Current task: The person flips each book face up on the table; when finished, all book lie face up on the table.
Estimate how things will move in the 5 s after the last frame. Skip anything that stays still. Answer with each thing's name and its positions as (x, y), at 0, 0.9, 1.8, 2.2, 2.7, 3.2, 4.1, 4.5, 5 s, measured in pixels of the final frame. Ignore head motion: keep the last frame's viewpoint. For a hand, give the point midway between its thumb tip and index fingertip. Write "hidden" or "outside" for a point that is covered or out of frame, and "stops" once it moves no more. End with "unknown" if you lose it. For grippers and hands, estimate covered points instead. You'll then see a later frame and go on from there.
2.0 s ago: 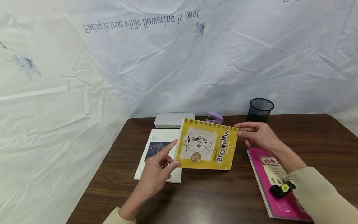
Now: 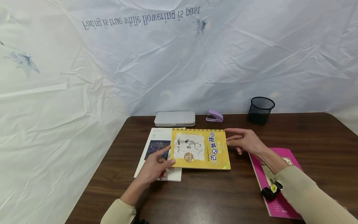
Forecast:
yellow paperback book: (200, 148) (200, 154) stops
left hand: (173, 154) (174, 164) (174, 164) (171, 154) (173, 141) (174, 143) (173, 144) (172, 147) (171, 152)
right hand: (228, 136) (226, 142) (227, 144) (228, 143) (229, 155) (228, 166) (228, 164) (229, 160) (229, 156)

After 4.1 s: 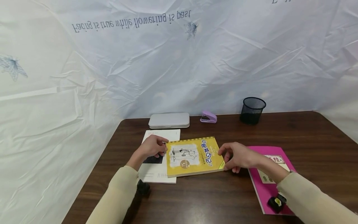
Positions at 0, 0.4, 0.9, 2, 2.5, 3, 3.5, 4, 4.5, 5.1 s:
yellow paperback book: (194, 156) (193, 156) (192, 156) (193, 156) (196, 154) (200, 153) (201, 153) stops
left hand: (168, 146) (167, 149) (166, 153) (166, 164) (173, 168) (179, 171) (184, 168) (185, 165) stops
right hand: (222, 164) (223, 160) (224, 156) (225, 147) (221, 144) stops

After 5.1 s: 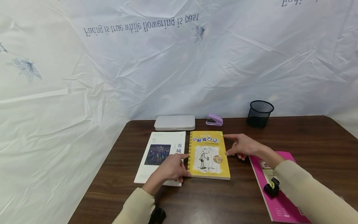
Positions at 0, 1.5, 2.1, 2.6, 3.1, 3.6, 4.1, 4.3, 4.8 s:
left hand: (192, 167) (199, 162) (233, 174) (254, 184) (267, 188) (268, 189) (267, 192) (264, 193) (260, 193)
right hand: (226, 145) (232, 136) (264, 133) (284, 143) (293, 153) (292, 157) (292, 159) (293, 159) (296, 160)

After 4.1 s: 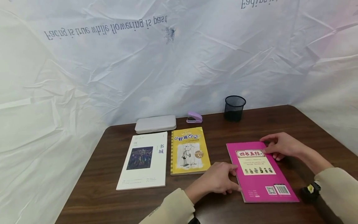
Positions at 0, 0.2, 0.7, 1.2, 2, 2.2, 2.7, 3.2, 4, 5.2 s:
pink paperback book: (257, 169) (256, 169) (254, 169) (254, 168) (255, 168) (255, 168) (256, 168) (255, 165) (253, 162) (240, 138)
left hand: (244, 181) (242, 181) (238, 182) (238, 182) (238, 182) (237, 182) (238, 182) (239, 183) (238, 183) (219, 152)
right hand: (265, 147) (266, 147) (268, 148) (269, 148) (273, 142) (273, 142) (273, 143) (276, 143) (277, 141) (273, 125)

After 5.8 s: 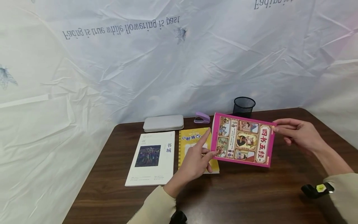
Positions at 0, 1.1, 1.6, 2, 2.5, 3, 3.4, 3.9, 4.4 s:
pink paperback book: (243, 140) (235, 145) (229, 147) (226, 147) (223, 147) (224, 150) stops
left hand: (217, 141) (209, 146) (204, 148) (201, 149) (199, 152) (199, 156) stops
right hand: (277, 126) (264, 130) (257, 131) (252, 133) (249, 135) (248, 137) (248, 139) (248, 140) (248, 142)

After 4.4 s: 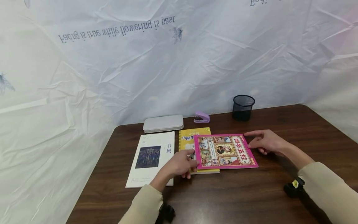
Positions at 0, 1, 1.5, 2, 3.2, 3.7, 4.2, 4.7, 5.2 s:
pink paperback book: (224, 150) (223, 151) (223, 151) (223, 151) (223, 152) (225, 154) (228, 154) (230, 155) (233, 155)
left hand: (199, 157) (195, 138) (195, 138) (194, 143) (195, 155) (200, 161) (209, 162) (212, 162) (214, 164)
right hand: (249, 141) (252, 157) (251, 159) (251, 154) (251, 147) (252, 144) (253, 141) (252, 142) (253, 144)

